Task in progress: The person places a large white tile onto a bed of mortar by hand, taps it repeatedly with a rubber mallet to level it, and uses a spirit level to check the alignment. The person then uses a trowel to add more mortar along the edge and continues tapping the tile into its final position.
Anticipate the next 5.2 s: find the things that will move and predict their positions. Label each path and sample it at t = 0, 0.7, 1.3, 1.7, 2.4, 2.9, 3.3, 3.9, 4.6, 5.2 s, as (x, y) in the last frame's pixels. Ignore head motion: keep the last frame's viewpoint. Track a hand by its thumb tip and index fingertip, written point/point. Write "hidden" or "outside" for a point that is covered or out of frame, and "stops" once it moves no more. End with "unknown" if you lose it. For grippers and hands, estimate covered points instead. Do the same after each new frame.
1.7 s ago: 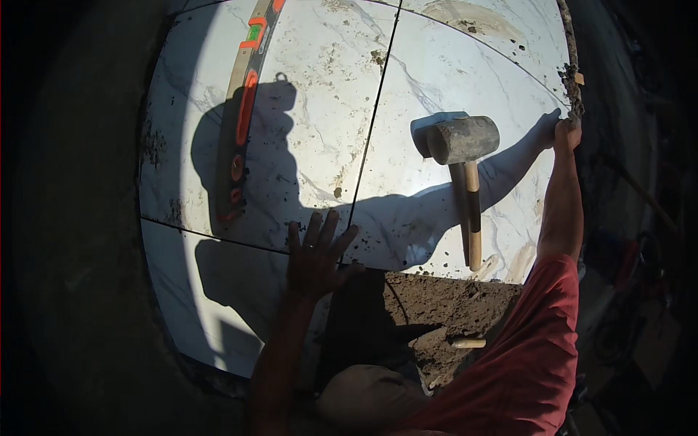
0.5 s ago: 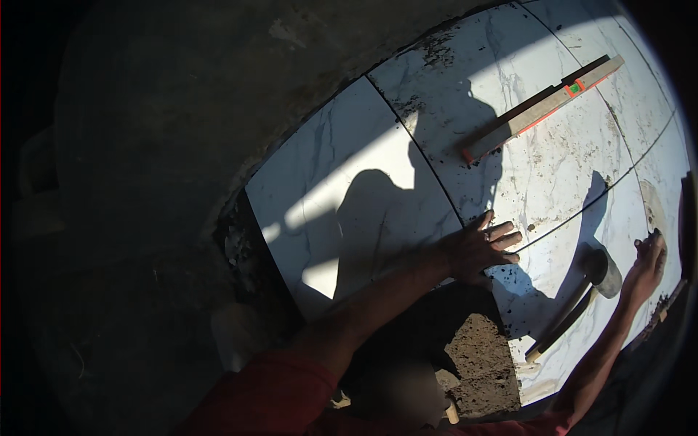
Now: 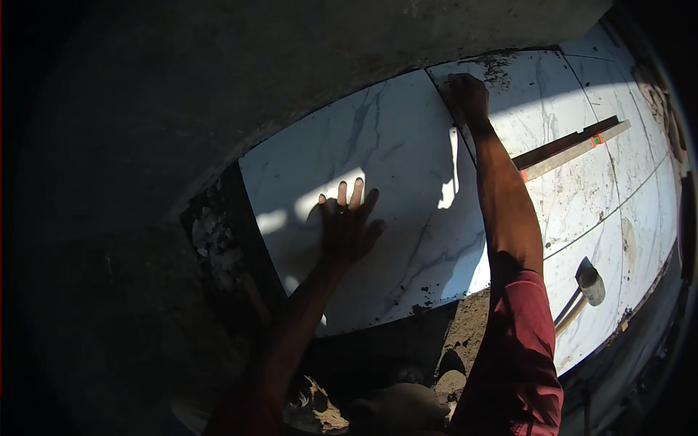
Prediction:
rubber mallet with wooden handle: (586, 294) (586, 294) (586, 294) (586, 294) (586, 294) (592, 292) (542, 224) (510, 118) (501, 88) (468, 61)
right hand: (451, 79)/(451, 77) (423, 72)/(433, 73) (507, 193)/(513, 172) (511, 243)/(514, 240) (505, 252)/(512, 248) (574, 306)/(578, 313) (524, 271)/(521, 262) (458, 103)/(465, 89) (467, 88)/(472, 73) (404, 76)/(402, 51)

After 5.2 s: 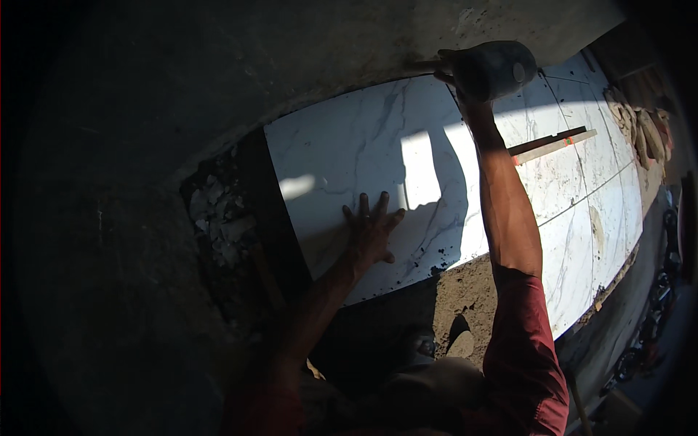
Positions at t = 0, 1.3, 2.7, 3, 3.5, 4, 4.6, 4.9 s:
rubber mallet with wooden handle: (487, 71) (347, 94) (439, 101) (370, 111) (361, 143) (497, 133) (391, 183) (335, 228)
left hand: (392, 261)/(401, 213) (392, 260)/(404, 213) (386, 260)/(397, 212) (385, 258)/(397, 207) (392, 258)/(397, 210) (387, 260)/(397, 211) (399, 244)/(399, 239) (412, 254)/(405, 233)
right hand: (438, 74)/(441, 56) (309, 115)/(311, 95) (403, 118)/(413, 93) (335, 147)/(342, 118) (348, 165)/(350, 143) (461, 144)/(466, 125) (349, 199)/(349, 180) (304, 233)/(299, 213)

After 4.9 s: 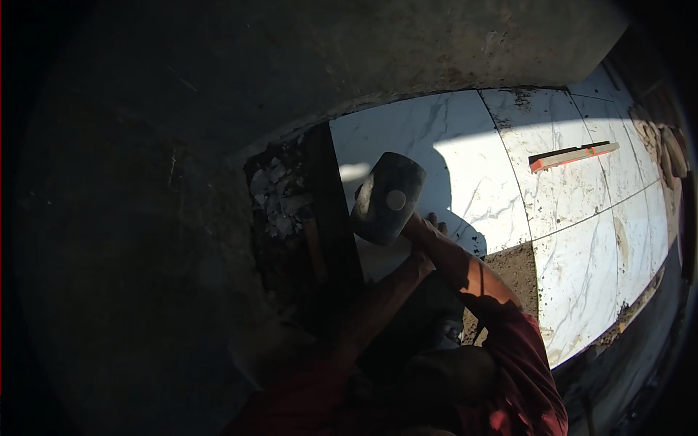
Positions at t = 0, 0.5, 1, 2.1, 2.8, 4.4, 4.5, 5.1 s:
rubber mallet with wooden handle: (387, 198) (528, 181) (516, 214) (510, 198) (596, 247) (577, 187) (574, 197) (558, 186)
left hand: (449, 242)/(443, 223) (436, 239)/(437, 231) (396, 187)/(412, 182) (402, 193)/(413, 182) (465, 221)/(478, 190) stops
right hand: (360, 203)/(358, 184) (486, 179)/(491, 161) (462, 210)/(462, 194) (471, 202)/(481, 186) (579, 261)/(580, 263) (541, 202)/(550, 171) (536, 207)/(545, 175) (524, 207)/(538, 170)

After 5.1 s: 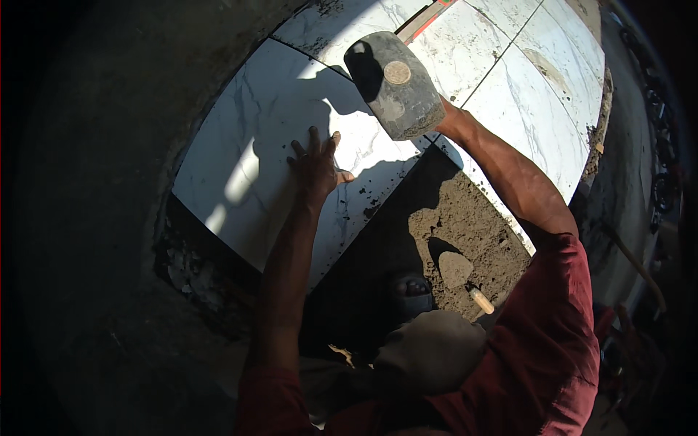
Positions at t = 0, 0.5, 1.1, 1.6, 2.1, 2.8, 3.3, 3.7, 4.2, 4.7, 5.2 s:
rubber mallet with wooden handle: (395, 89) (404, 118) (444, 182) (406, 82) (322, 27) (504, 91) stops
left hand: (350, 178)/(336, 135) (348, 177)/(336, 135) (350, 166)/(340, 133) (350, 173)/(339, 133) (352, 167)/(344, 133) (344, 178)/(335, 136) (326, 176)/(308, 138) (320, 186)/(293, 144) (318, 182)/(294, 142) (322, 187)/(296, 144) (296, 211)/(275, 164)
right hand: (385, 130)/(378, 71) (389, 151)/(379, 110) (393, 165)/(388, 135) (360, 101)/(355, 80) (291, 59)/(290, 51) (505, 108)/(518, 109) (295, 174)/(293, 121) (334, 135)/(340, 101) (312, 157)/(306, 120) (304, 154)/(302, 119) (310, 152)/(310, 113)

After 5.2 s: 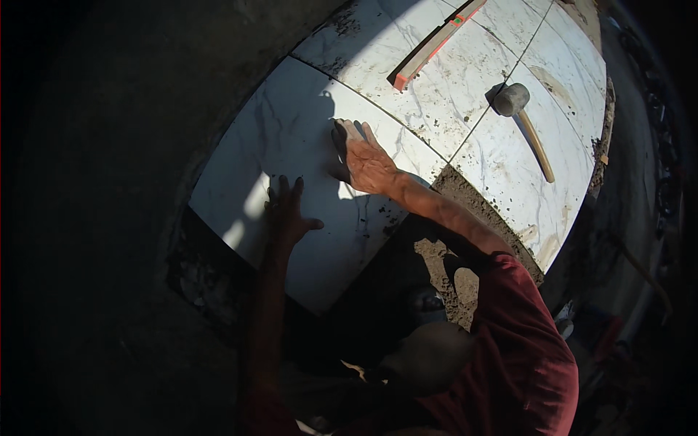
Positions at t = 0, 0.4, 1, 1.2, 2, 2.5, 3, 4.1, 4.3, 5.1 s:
orange and silver spirit level: (442, 37) (442, 37) (442, 37) (442, 37) (442, 37) (442, 37) (442, 37) (442, 37) (456, 30) (275, 156)
left hand: (319, 226)/(301, 179) (324, 225)/(305, 178) (326, 220)/(305, 173) (323, 229)/(306, 180) (326, 224)/(306, 178) (327, 227)/(307, 180) (328, 227)/(309, 180) (332, 239)/(321, 214) (352, 250)/(344, 231) (323, 288)/(312, 273)
right hand: (337, 169)/(338, 131) (354, 174)/(356, 133) (374, 186)/(378, 143) (335, 189)/(335, 139) (327, 171)/(324, 129) (266, 142)/(263, 92) (269, 125)/(269, 86) (420, 72)/(407, 52) (424, 56)/(418, 48) (231, 237)/(230, 230)

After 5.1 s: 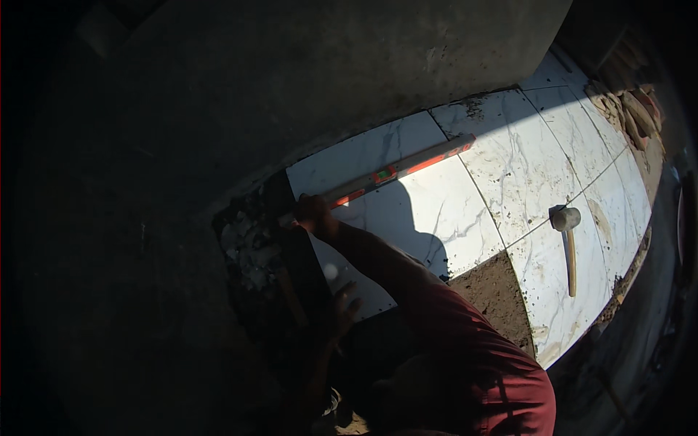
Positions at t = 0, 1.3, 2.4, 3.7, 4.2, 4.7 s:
trowel with wooden handle: (472, 367) (472, 367) (472, 367) (472, 372) (459, 366) (485, 292)
left hand: (361, 299)/(355, 284) outside outside outside outside outside
right hand: (301, 218)/(303, 212) outside outside (481, 411)/(489, 400) (475, 389)/(484, 381) (508, 305)/(496, 315)

